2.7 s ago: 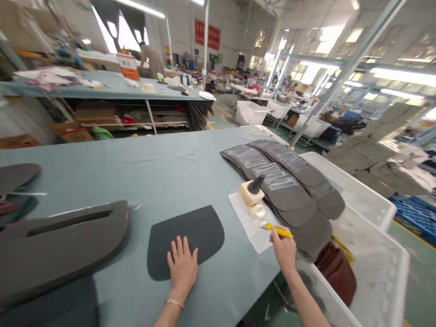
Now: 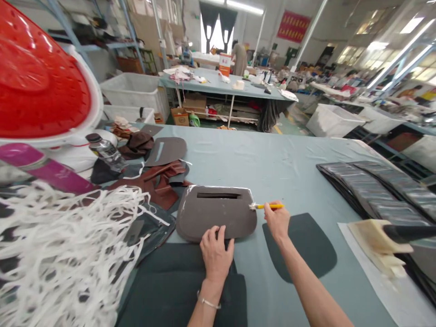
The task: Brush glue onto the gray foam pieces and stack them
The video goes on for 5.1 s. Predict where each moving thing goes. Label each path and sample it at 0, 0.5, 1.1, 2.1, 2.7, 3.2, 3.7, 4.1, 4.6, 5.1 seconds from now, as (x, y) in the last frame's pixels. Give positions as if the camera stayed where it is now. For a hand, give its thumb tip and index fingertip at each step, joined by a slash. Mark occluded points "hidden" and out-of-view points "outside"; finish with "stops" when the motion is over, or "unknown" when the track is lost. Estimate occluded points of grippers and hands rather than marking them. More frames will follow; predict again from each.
yellow-handled glue brush: (266, 206) (193, 216) (280, 236) (245, 195) (272, 209) (266, 213) (321, 232) (359, 246) (351, 246) (356, 250)
gray slotted foam piece: (217, 213) (217, 213) (217, 213) (217, 213) (213, 214) (238, 207) (294, 236) (298, 249) (299, 248) (305, 247)
left hand: (229, 239)/(225, 227) (180, 198)/(185, 193) (200, 218)/(197, 205) (202, 216)/(197, 205) (256, 205)/(249, 204) (267, 210)/(263, 199) (286, 236)/(282, 231) (286, 251)/(278, 254) (285, 247)/(277, 240) (281, 244)/(276, 237)
right hand: (267, 205)/(267, 209) (190, 218)/(189, 218) (278, 232)/(280, 233) (243, 194)/(242, 195) (267, 210)/(262, 207) (263, 215)/(258, 215) unknown

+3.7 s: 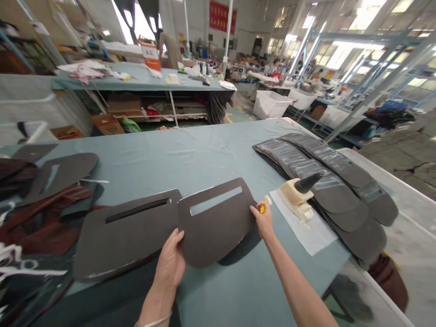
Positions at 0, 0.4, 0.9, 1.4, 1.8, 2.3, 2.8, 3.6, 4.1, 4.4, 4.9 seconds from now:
yellow-handled glue brush: (241, 209) (276, 207) (275, 209) (277, 211) (278, 210) (275, 206) (262, 201) (263, 195) (260, 204) (222, 248) (276, 212)
gray slotted foam piece: (217, 223) (238, 227) (240, 226) (242, 224) (240, 226) (240, 226) (239, 226) (239, 226) (227, 197) stops
dark green fabric piece: (102, 307) (102, 307) (102, 307) (102, 307) (102, 307) (102, 307) (102, 307) (102, 307) outside outside (254, 248)
left hand: (186, 232)/(188, 226) (215, 239)/(210, 244) (214, 235)/(210, 231) (212, 234)/(208, 228) (213, 234)/(209, 229) (214, 234)/(210, 229) (214, 234)/(209, 229) (214, 233)/(210, 228) (172, 314)/(164, 320) (206, 268)/(202, 270) (244, 262)/(241, 244)

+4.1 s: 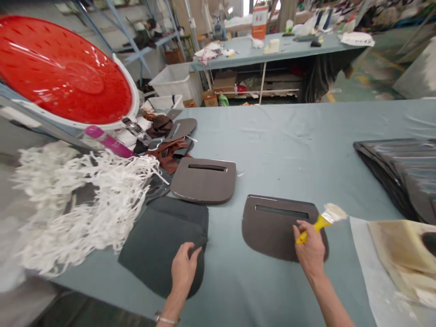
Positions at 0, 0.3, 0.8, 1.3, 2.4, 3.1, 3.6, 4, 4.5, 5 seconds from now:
yellow-handled glue brush: (320, 223) (249, 234) (344, 248) (353, 249) (346, 213) (186, 173) (173, 154) (230, 161) (218, 176) (187, 154)
dark green fabric piece: (166, 243) (191, 252) (289, 261) (289, 250) (287, 231) (269, 223) stops
left hand: (199, 247)/(195, 245) (229, 238)/(227, 237) (266, 263)/(271, 246) (270, 256)/(277, 241) (272, 235)/(277, 221) (186, 198)/(187, 189) (182, 195)/(184, 188) (186, 195)/(187, 188) (185, 197)/(186, 189) (181, 196)/(183, 188)
right hand: (295, 229)/(298, 230) (237, 255)/(242, 248) (325, 255)/(324, 250) (328, 250)/(330, 247) (321, 215)/(327, 215) (182, 174)/(186, 173) (173, 152)/(177, 153) (227, 159)/(232, 163) (214, 174)/(217, 177) (180, 152)/(183, 154)

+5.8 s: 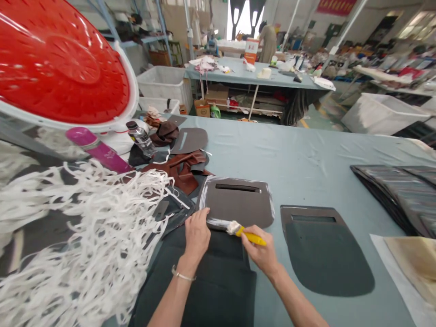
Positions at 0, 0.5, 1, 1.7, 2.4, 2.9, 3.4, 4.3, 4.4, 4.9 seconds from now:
yellow-handled glue brush: (245, 233) (231, 192) (242, 185) (295, 208) (299, 216) (290, 211) (379, 249) (398, 263) (397, 262) (395, 261)
gray slotted foam piece: (236, 203) (236, 203) (236, 203) (236, 203) (233, 206) (252, 205) (295, 244) (327, 261) stops
left hand: (204, 221)/(210, 210) (229, 214)/(226, 204) (230, 215)/(228, 204) (234, 216)/(230, 205) (276, 201)/(271, 197) (270, 201)/(264, 195) (292, 235)/(288, 224) (315, 256)/(301, 244) (313, 255)/(300, 244) (312, 253)/(298, 243)
right hand: (246, 236)/(244, 235) (233, 194)/(231, 192) (244, 187)/(242, 186) (296, 207)/(293, 207) (293, 213)/(287, 208) (283, 212)/(278, 211) (367, 245)/(364, 247) (380, 261)/(380, 262) stops

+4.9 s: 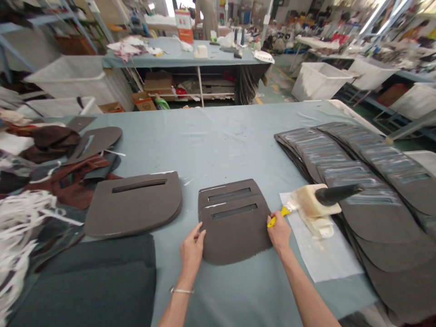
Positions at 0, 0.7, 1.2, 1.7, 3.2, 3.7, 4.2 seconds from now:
yellow-handled glue brush: (281, 213) (280, 212) (267, 202) (270, 205) (280, 219) (275, 202) (274, 203)
gray slotted foam piece: (236, 229) (236, 229) (236, 229) (234, 229) (232, 207) stops
dark green fabric piece: (89, 283) (89, 283) (89, 283) (89, 283) (242, 251) stops
left hand: (203, 231)/(200, 224) (203, 232)/(201, 223) (212, 229)/(212, 218) (195, 234)/(191, 222) (228, 283)/(233, 264) (204, 229)/(192, 225) (205, 224)/(196, 217)
right hand: (269, 217)/(271, 218) (268, 217)/(271, 218) (265, 215)/(257, 207) (264, 213)/(260, 211) (271, 230)/(269, 225) (263, 211)/(266, 206) (261, 210)/(265, 208)

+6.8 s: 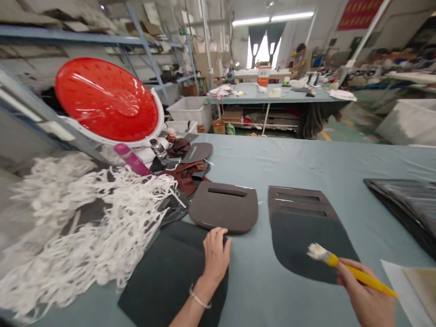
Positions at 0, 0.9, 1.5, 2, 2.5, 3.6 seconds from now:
yellow-handled glue brush: (347, 268) (233, 181) (235, 213) (229, 228) (203, 189) (261, 206)
left hand: (228, 240)/(228, 231) (212, 226)/(216, 218) (200, 207)/(205, 204) (193, 200)/(201, 199) (208, 209)/(210, 201) (228, 205)/(232, 202)
right hand: (342, 266)/(342, 265) (232, 179)/(233, 182) (233, 211)/(233, 215) (225, 227)/(227, 228) (203, 188)/(204, 188) (257, 204)/(259, 201)

